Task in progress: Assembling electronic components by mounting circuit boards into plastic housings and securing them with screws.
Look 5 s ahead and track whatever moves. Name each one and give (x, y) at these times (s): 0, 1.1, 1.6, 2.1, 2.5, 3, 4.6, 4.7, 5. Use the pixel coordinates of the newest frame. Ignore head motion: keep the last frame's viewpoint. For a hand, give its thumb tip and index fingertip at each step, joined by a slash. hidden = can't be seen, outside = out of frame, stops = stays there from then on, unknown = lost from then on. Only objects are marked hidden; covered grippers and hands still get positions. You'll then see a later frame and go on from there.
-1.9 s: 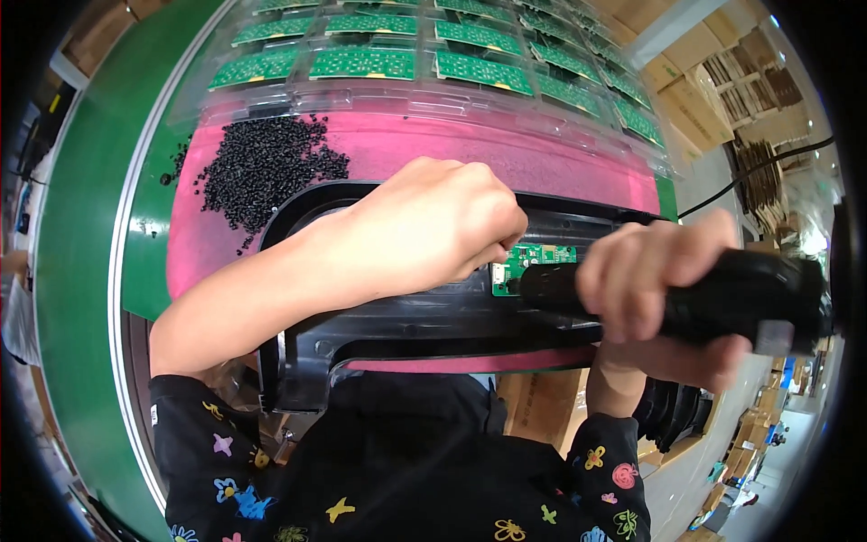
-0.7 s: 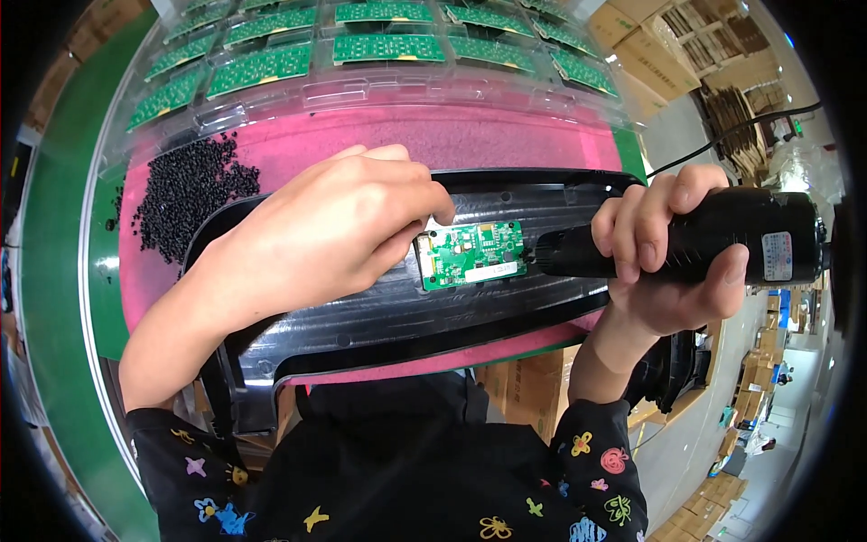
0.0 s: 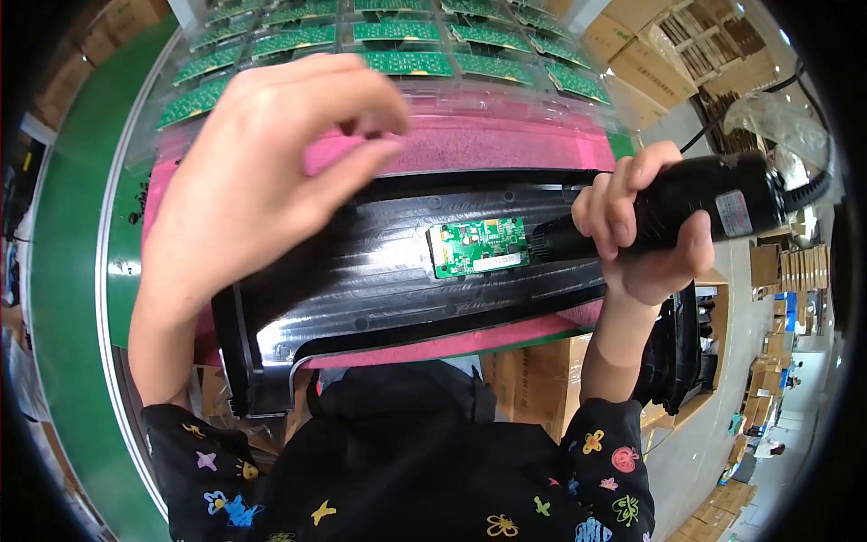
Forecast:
black electric screwdriver: (667, 206) (568, 128) stops
black plastic housing: (413, 266) hidden hidden (66, 355) stops
black plastic housing: hidden (677, 300) (667, 315) (673, 247) (473, 258) (465, 264) (431, 276) stops
green circuit board: hidden hidden hidden hidden (491, 62) (389, 63) (480, 261) stops
right hand: (715, 223)/(636, 170) (687, 322)/(707, 315) (657, 334)/(668, 327) (690, 306)/(695, 288) (521, 340)/(500, 317) (402, 76)/(379, 16) (528, 285)/(528, 230) stops

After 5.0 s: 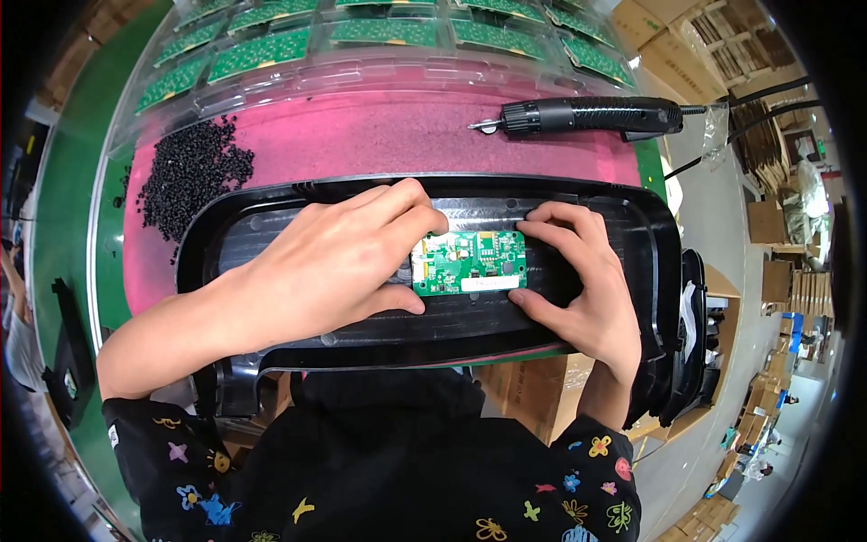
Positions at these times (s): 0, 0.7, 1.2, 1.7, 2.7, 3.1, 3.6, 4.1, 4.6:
black electric screwdriver: (585, 117) (585, 117) (597, 65) (668, 226) (676, 270) (693, 254) (679, 235) (671, 275) (673, 312)
bunch of small black screws: hidden hidden (250, 148) (445, 262) (482, 263) (504, 218) (473, 227) (491, 248) (488, 255)
left hand: (407, 302)/(439, 228) (240, 174)/(245, 137) (249, 143)/(250, 128) (399, 267)/(428, 192) unknown
right hand: (525, 295)/(530, 231) (678, 144)/(680, 107) (624, 24)/(596, 4) (823, 260)/(787, 122) (782, 362)/(777, 271) (805, 314)/(796, 204) (815, 286)/(790, 200) (804, 326)/(780, 241) (787, 406)/(791, 306)

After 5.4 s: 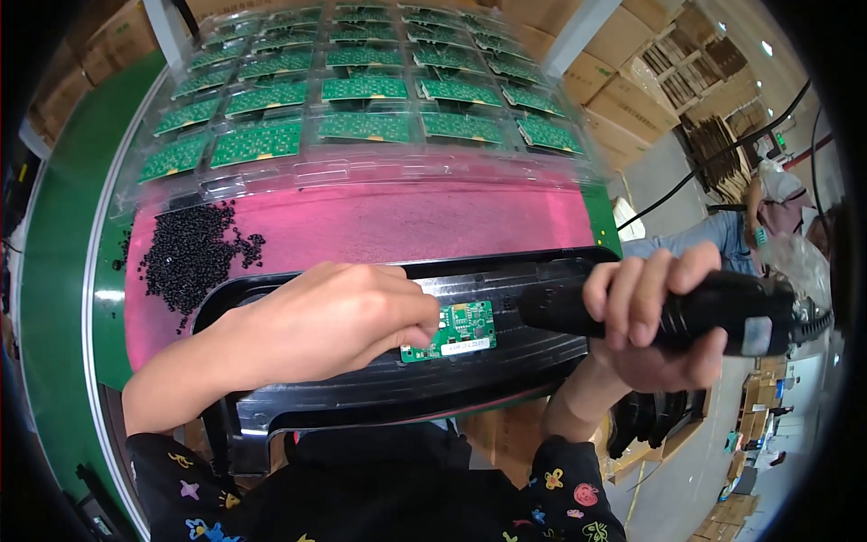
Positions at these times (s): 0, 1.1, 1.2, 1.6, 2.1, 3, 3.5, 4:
black electric screwdriver: (661, 309) (635, 277) (632, 264) (622, 256) (658, 336) (561, 284) (524, 277) (522, 278)
left hand: (423, 340)/(418, 321) (373, 350)/(388, 339) (370, 347)/(374, 344) (370, 356)/(408, 331) (431, 330)/(432, 308) (402, 253)/(391, 242) (391, 269)/(381, 253) (387, 290)/(393, 265)
right hand: (726, 353)/(689, 270) (651, 296)/(603, 237) (636, 279)/(591, 232) (601, 261)/(580, 216) (790, 371)/(752, 284) (611, 291)/(530, 222) (487, 298)/(480, 227) (495, 302)/(463, 227)

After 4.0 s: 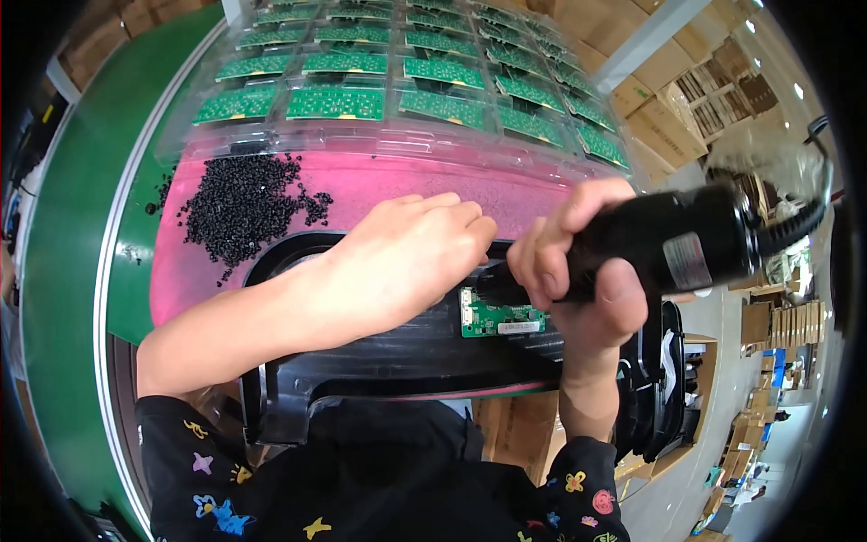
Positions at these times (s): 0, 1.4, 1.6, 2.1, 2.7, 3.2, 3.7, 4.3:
black electric screwdriver: (620, 253) (657, 324) (659, 331) (652, 315) (607, 347) (662, 354) (676, 351) (691, 310)
left hand: (455, 264)/(464, 240) (482, 306)/(474, 286) (488, 312)/(480, 290) (491, 282)/(483, 268) (485, 275)/(478, 260) (482, 322)/(478, 305) (478, 330)/(488, 307) (462, 307)/(487, 275)
right hand: (612, 266)/(564, 208) (747, 375)/(703, 301) (753, 398)/(730, 311) (716, 365)/(655, 284) (560, 432)/(543, 332) (726, 432)/(705, 337) (749, 423)/(729, 340) (710, 336)/(665, 280)

